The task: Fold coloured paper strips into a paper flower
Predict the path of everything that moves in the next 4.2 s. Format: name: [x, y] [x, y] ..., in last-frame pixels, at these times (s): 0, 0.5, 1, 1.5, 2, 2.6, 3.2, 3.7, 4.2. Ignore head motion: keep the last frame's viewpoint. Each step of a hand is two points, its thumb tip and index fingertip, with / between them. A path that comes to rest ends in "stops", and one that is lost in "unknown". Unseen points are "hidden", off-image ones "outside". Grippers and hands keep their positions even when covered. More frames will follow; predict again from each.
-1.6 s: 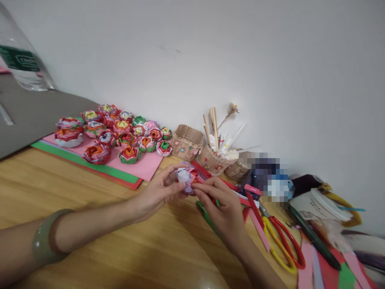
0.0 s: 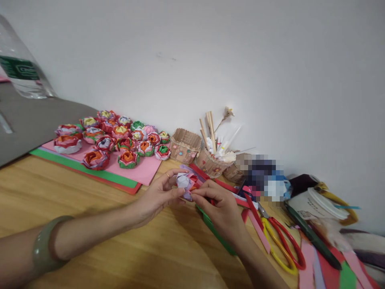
right hand: [191, 193]/[187, 199] [196, 193]/[188, 193] [193, 191]/[186, 194] [193, 195]/[191, 203] [192, 194]/[186, 199] [195, 191]/[186, 192] [195, 193]/[189, 200] [200, 191]/[189, 192] [197, 205]/[189, 189]

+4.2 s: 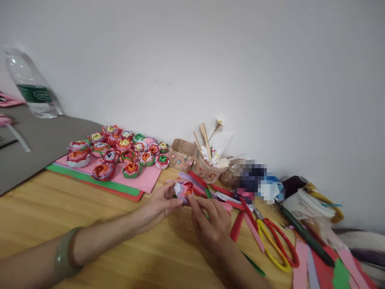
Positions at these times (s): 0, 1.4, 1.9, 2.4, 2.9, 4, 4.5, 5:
right hand: [194, 208]/[185, 194] [196, 198]/[192, 198] [194, 201]/[189, 202] [191, 201]/[186, 205] [192, 202]/[188, 205] [192, 198]/[189, 207] [192, 197]/[188, 201] [193, 200]/[191, 204]

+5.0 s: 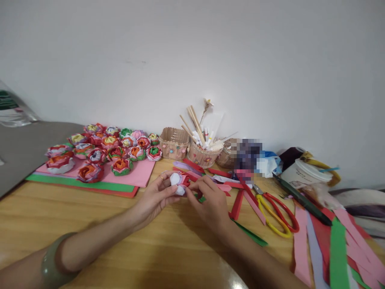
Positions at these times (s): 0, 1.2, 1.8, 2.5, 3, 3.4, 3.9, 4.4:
left hand: [178, 186]/[175, 174] [178, 186]/[175, 176] [179, 188]/[177, 176] [179, 187]/[176, 176] [176, 184]/[174, 173] [174, 178]/[177, 174] [174, 178]/[182, 177] [180, 189]/[179, 171]
right hand: [189, 187]/[187, 191] [186, 186]/[182, 190] [184, 191]/[184, 196] [186, 188]/[183, 192] [192, 186]/[182, 179] [194, 185]/[186, 180] [187, 189]/[185, 190] [190, 188]/[187, 189]

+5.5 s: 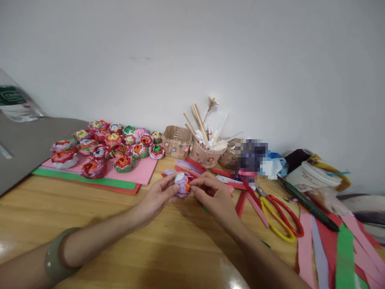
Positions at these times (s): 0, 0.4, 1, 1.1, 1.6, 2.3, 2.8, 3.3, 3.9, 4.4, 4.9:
left hand: [181, 184]/[185, 174] [183, 186]/[186, 176] [184, 187]/[181, 174] [183, 185]/[180, 173] [185, 190]/[182, 177] [184, 188]/[180, 175] [185, 190]/[181, 177] [186, 197]/[183, 180] [185, 197]/[186, 178] [185, 194]/[188, 176] [186, 199]/[189, 179]
right hand: [192, 186]/[187, 188] [191, 188]/[187, 193] [193, 187]/[185, 189] [191, 185]/[184, 189] [187, 188]/[188, 195] [190, 185]/[186, 192] [189, 189]/[185, 192] [187, 195]/[188, 197] [188, 194]/[189, 197] [188, 192]/[184, 193] [186, 196]/[188, 198]

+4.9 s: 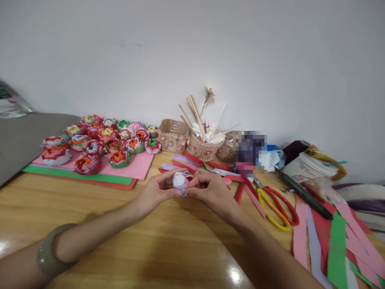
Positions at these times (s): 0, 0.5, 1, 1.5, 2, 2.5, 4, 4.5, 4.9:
lilac and red paper flower: [180, 184] [179, 182] [180, 184] [180, 183] [178, 178] [177, 176] [178, 178] [180, 176] [180, 176]
left hand: [183, 192]/[186, 172] [182, 189]/[184, 171] [183, 193]/[184, 174] [183, 192]/[184, 174] [182, 185]/[179, 171] [181, 185]/[177, 168] [169, 182]/[182, 161] [171, 178]/[178, 157] [172, 178]/[179, 160]
right hand: [183, 189]/[185, 192] [186, 186]/[184, 192] [184, 189]/[184, 192] [184, 188]/[185, 191] [188, 180]/[185, 183] [190, 182]/[186, 180] [191, 184]/[183, 184] [192, 180]/[186, 182] [192, 180]/[187, 180]

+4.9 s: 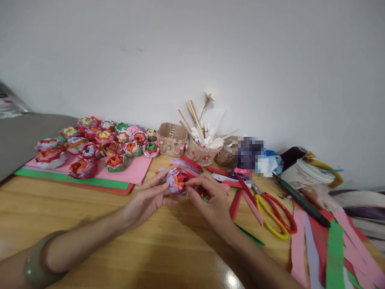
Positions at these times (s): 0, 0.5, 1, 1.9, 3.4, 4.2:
left hand: [169, 183]/[176, 165] [173, 182]/[178, 169] [175, 185]/[178, 173] stops
right hand: [190, 186]/[184, 187] [185, 190]/[181, 190] [188, 189]/[183, 192] stops

